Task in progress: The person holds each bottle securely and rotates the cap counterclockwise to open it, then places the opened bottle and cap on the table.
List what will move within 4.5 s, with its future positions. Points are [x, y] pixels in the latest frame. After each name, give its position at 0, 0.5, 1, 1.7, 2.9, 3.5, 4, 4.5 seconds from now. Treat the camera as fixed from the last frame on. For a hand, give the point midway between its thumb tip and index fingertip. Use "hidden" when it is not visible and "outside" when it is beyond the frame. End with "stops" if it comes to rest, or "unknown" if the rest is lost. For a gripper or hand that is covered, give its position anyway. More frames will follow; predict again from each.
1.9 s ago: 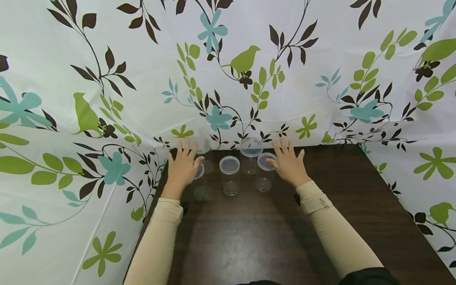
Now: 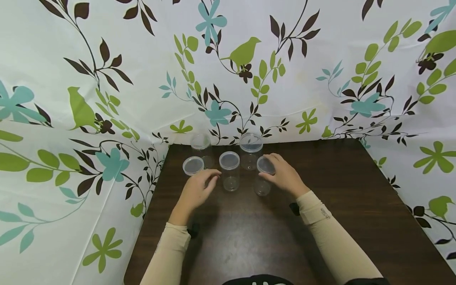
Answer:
clear plastic jar: [264, 180] [255, 194] [242, 210] [241, 212] [244, 215] [244, 219] [243, 217] [241, 212]
round translucent lid: [266, 165] [260, 177] [248, 189] [248, 190] [250, 191] [250, 193] [249, 191] [245, 188]
left hand: [216, 177] [233, 200] [241, 208] [242, 211] [246, 215] [247, 215] [244, 215] [242, 211]
right hand: [260, 166] [252, 178] [242, 191] [240, 191] [241, 192] [243, 192] [250, 188] [247, 189]

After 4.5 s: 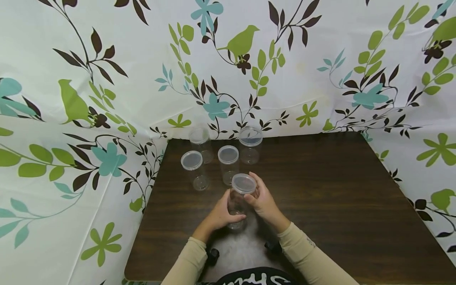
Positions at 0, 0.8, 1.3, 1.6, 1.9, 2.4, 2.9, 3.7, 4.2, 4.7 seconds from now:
clear plastic jar: [239, 207] [240, 215] [243, 219] [239, 209] [237, 203] [240, 206] [243, 220] [236, 204] [240, 211] [242, 223]
round translucent lid: [244, 183] [244, 189] [248, 192] [239, 182] [237, 179] [244, 183] [245, 194] [241, 180] [246, 186] [247, 194]
left hand: [241, 206] [243, 214] [247, 220] [242, 207] [240, 201] [242, 204] [247, 221] [239, 204] [243, 209] [247, 225]
right hand: [246, 184] [239, 189] [245, 188] [249, 180] [245, 182] [239, 185] [241, 196] [245, 183] [243, 186] [243, 195]

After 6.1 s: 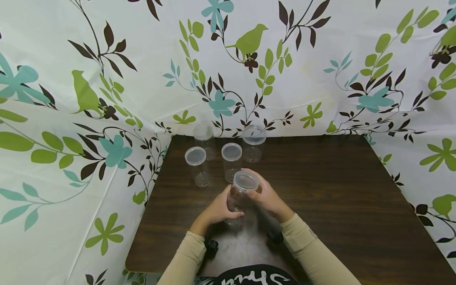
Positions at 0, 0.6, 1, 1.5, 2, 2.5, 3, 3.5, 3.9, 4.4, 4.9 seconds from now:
round translucent lid: [246, 180] [248, 183] [243, 179] [236, 176] [240, 179] [246, 184] [246, 182] [235, 176] [236, 176] [244, 183] [245, 184]

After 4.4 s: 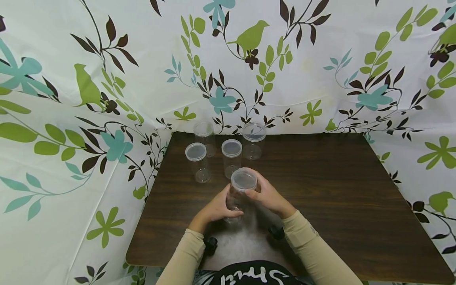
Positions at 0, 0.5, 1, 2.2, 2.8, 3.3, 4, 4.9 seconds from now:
round translucent lid: [244, 179] [245, 179] [245, 179] [262, 167] [265, 169] [265, 168] [269, 186] [280, 189]
right hand: [241, 181] [242, 180] [242, 180] [260, 166] [264, 167] [261, 169] [265, 186] [277, 191]

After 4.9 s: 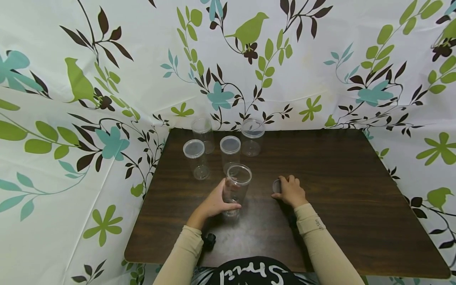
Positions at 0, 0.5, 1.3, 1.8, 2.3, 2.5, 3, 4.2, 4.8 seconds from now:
clear plastic jar: [235, 195] [235, 193] [251, 184] [256, 180] stops
left hand: [237, 196] [238, 193] [249, 185] [253, 182] [255, 181] [255, 181] [255, 182] [223, 170] [228, 157]

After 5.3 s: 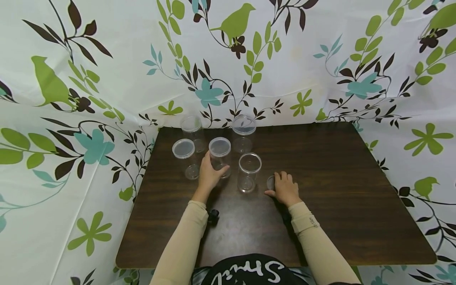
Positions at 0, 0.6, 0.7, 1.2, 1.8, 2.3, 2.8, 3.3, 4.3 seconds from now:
clear plastic jar: [221, 162] [218, 173] [218, 174] [211, 178] [213, 186] [215, 187] [214, 189] [214, 192] [213, 192]
round translucent lid: [219, 146] [217, 154] [217, 154] [209, 157] [214, 165] [220, 167] [218, 169] stops
left hand: [217, 159] [214, 170] [214, 171] [208, 175] [212, 180] [215, 186] [212, 186] [214, 191] [213, 191]
right hand: [270, 184] [271, 181] [272, 179] [277, 159] [216, 169] [213, 166] [211, 168] [210, 171] [214, 172]

